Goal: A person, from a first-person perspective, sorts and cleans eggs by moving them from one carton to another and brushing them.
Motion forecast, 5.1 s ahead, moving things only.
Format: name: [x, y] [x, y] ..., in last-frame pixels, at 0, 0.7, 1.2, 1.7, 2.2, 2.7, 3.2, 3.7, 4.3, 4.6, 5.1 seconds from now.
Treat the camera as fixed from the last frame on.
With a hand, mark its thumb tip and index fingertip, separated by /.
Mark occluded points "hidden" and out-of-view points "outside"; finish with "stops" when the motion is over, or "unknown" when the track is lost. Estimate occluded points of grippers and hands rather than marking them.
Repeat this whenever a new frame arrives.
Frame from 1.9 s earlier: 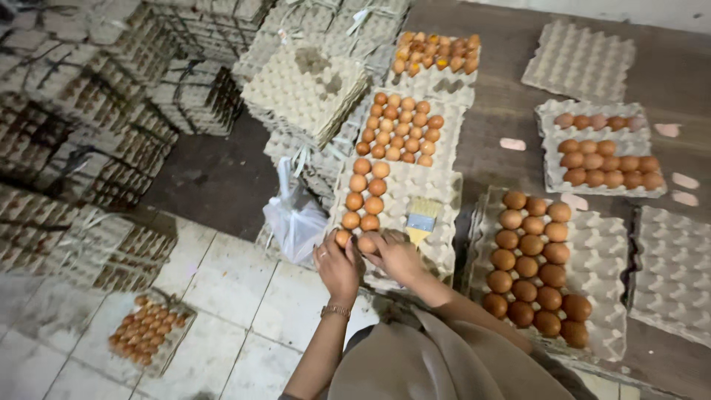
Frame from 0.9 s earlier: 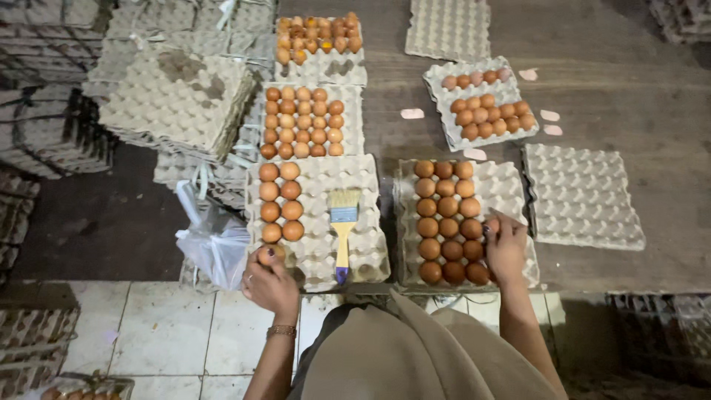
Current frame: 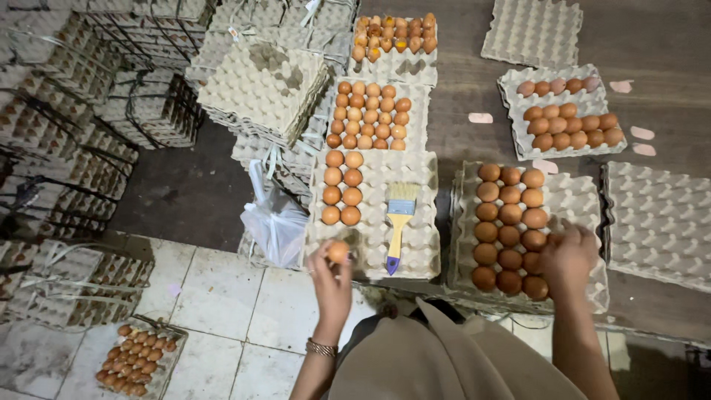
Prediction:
brown egg: [338, 251] [544, 217] [554, 219] stops
brown egg: [330, 214] [332, 214] [331, 213] [327, 215] [354, 236] [483, 238] [558, 201] stops
brown egg: [350, 216] [350, 216] [350, 216] [350, 216] [350, 216] [350, 216] [350, 216] [349, 217] [372, 219] [410, 230] [556, 178]
left hand: [347, 265]/[334, 248] [339, 234]/[323, 216] [338, 226]/[322, 218] [329, 234]/[320, 218] [346, 249]/[350, 241] [392, 266]/[392, 257] [347, 238]/[330, 219] [357, 231]/[339, 225] [383, 233]/[362, 220] [414, 250]/[398, 230] [360, 227]/[340, 207]
right hand: [556, 245]/[569, 230] [534, 224]/[558, 228] [560, 228]/[567, 211] [557, 227]/[567, 213] [542, 227]/[538, 221] [477, 263]/[483, 242] [549, 204]/[570, 196] [549, 206]/[573, 208] [460, 212]/[474, 196] [417, 250]/[409, 227] [548, 177]/[570, 163]

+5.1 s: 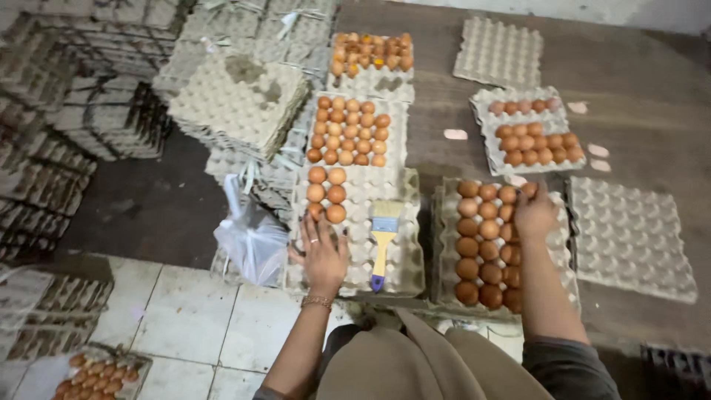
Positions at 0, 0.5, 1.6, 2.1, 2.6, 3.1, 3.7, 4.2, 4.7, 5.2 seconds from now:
brown egg: [336, 213] [336, 213] [563, 264] [565, 287] [565, 296] [563, 302] stops
brown egg: [314, 211] [314, 211] [314, 211] [314, 211] [314, 210] [316, 214] [444, 267] [546, 274] [555, 277] [558, 279]
left hand: [344, 242]/[323, 223] [337, 237]/[321, 216] [334, 241]/[327, 219] [334, 241]/[326, 220] [331, 236]/[329, 219] [324, 231]/[325, 222] [433, 291]/[444, 294] [400, 268]/[401, 250] [325, 205]/[313, 187] [337, 205]/[317, 189]
right hand: [521, 190]/[541, 177] [374, 223]/[373, 213] [588, 257]/[591, 264] [557, 287]/[576, 283] [559, 299]/[571, 291] [569, 301]/[581, 295] [434, 284]/[443, 271] [531, 281]/[550, 271] [549, 285]/[562, 269] [523, 282]/[541, 269]

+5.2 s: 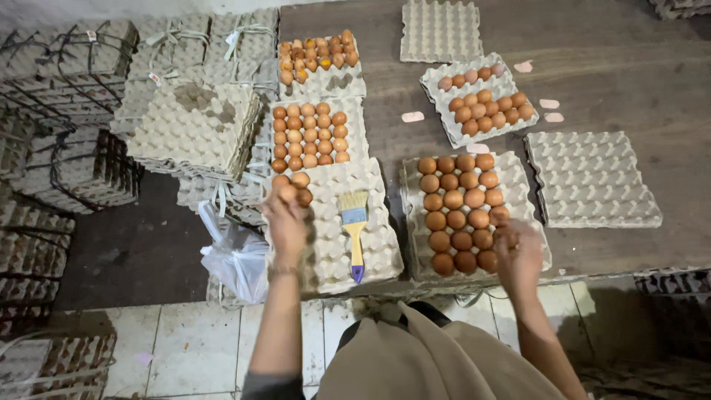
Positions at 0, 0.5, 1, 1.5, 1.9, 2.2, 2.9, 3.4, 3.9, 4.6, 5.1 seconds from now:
brown egg: [288, 193] [435, 222] [518, 212] stops
brown egg: [303, 197] [303, 197] [300, 195] [321, 203] [422, 225] [517, 191] [515, 196] stops
light brown egg: [300, 179] [300, 179] [300, 179] [300, 179] [300, 179] [300, 179] [300, 179] [306, 166] [503, 170] [507, 177] [507, 177]
left hand: [299, 207]/[277, 196] [397, 250]/[388, 225] [308, 203]/[293, 195] [339, 208]/[322, 203] [397, 248]/[391, 231] [313, 256]/[310, 229] [330, 242]/[311, 228] stops
right hand: [492, 243]/[505, 227] [433, 253]/[438, 225] [522, 219]/[530, 210] [482, 219]/[495, 204] [415, 230]/[418, 222] [513, 185]/[521, 175] [324, 201]/[314, 180] [308, 181]/[304, 154] [503, 167]/[509, 154] [354, 176]/[360, 159] [280, 196]/[265, 179]

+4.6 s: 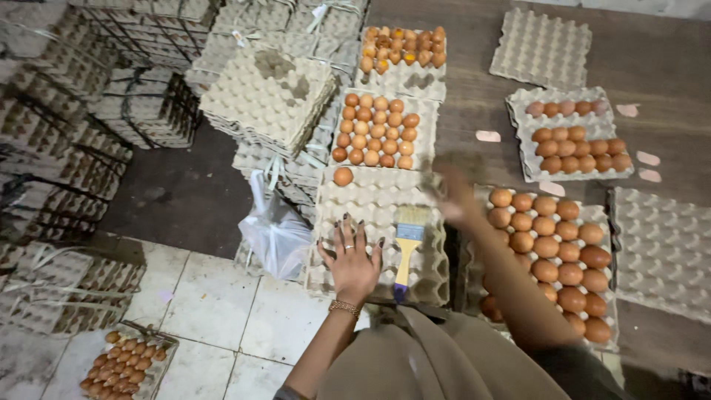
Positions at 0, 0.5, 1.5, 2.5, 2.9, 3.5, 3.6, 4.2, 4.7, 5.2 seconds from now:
paintbrush with purple-tipped handle: [408, 247] [408, 247] [408, 247] [427, 252] [550, 251] [543, 243] [554, 228] [529, 190] [541, 192] [529, 255]
brown egg: [343, 176] [342, 176] [593, 212] [595, 217] stops
right hand: [425, 190]/[434, 173] [343, 190]/[333, 169] [587, 206]/[598, 203] [423, 259]/[414, 250] [514, 252]/[523, 248] [518, 260]/[530, 265] [520, 223]/[570, 237] [511, 187]/[525, 204] [520, 188]/[536, 200] [508, 258]/[530, 271]

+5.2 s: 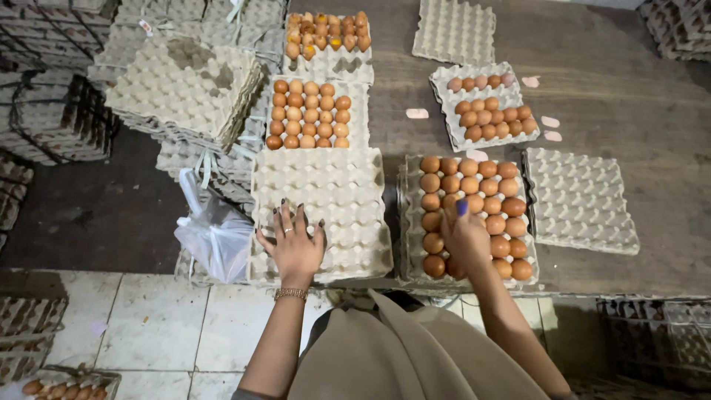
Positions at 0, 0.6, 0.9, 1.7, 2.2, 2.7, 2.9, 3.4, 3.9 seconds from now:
paintbrush with purple-tipped handle: [457, 211] [474, 158] [475, 197] [519, 202] [528, 165] [512, 181] [463, 200] [466, 214] [457, 218]
right hand: [441, 219]/[461, 227] [460, 166]/[474, 171] [464, 208]/[480, 222] [501, 209]/[511, 222] [513, 164]/[526, 174] [501, 185]/[502, 194] [463, 194]/[467, 204] [458, 214]/[460, 217] [444, 210]/[451, 208]

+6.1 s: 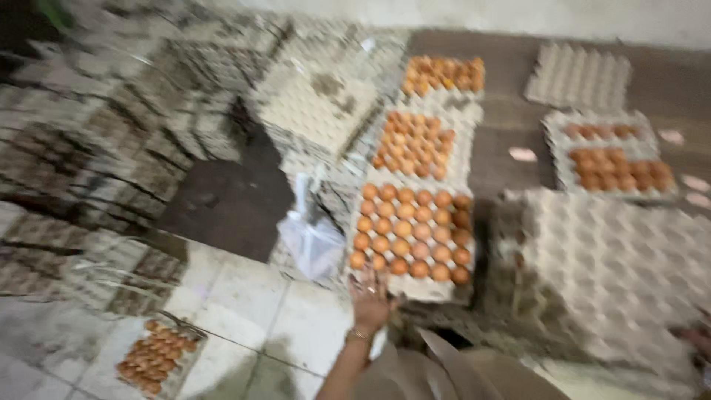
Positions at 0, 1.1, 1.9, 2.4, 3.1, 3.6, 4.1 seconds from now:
paintbrush with purple-tipped handle: hidden [672, 348] [648, 303] [656, 308] [632, 307] [464, 259] [453, 259]
empty stained cardboard egg tray: [617, 283] [589, 269] [580, 262] [598, 264] [590, 269] stops
left hand: [408, 301]/[390, 271] [409, 307]/[389, 273] [400, 301]/[387, 271] [401, 300]/[388, 271] [399, 302]/[386, 271] [397, 315]/[382, 278] [395, 291]/[380, 268]
right hand: [676, 325]/[689, 331] [644, 349]/[639, 352] [627, 311]/[646, 314] [611, 305]/[651, 339] [616, 307]/[627, 337] [454, 275]/[464, 263] [445, 271]/[454, 262]

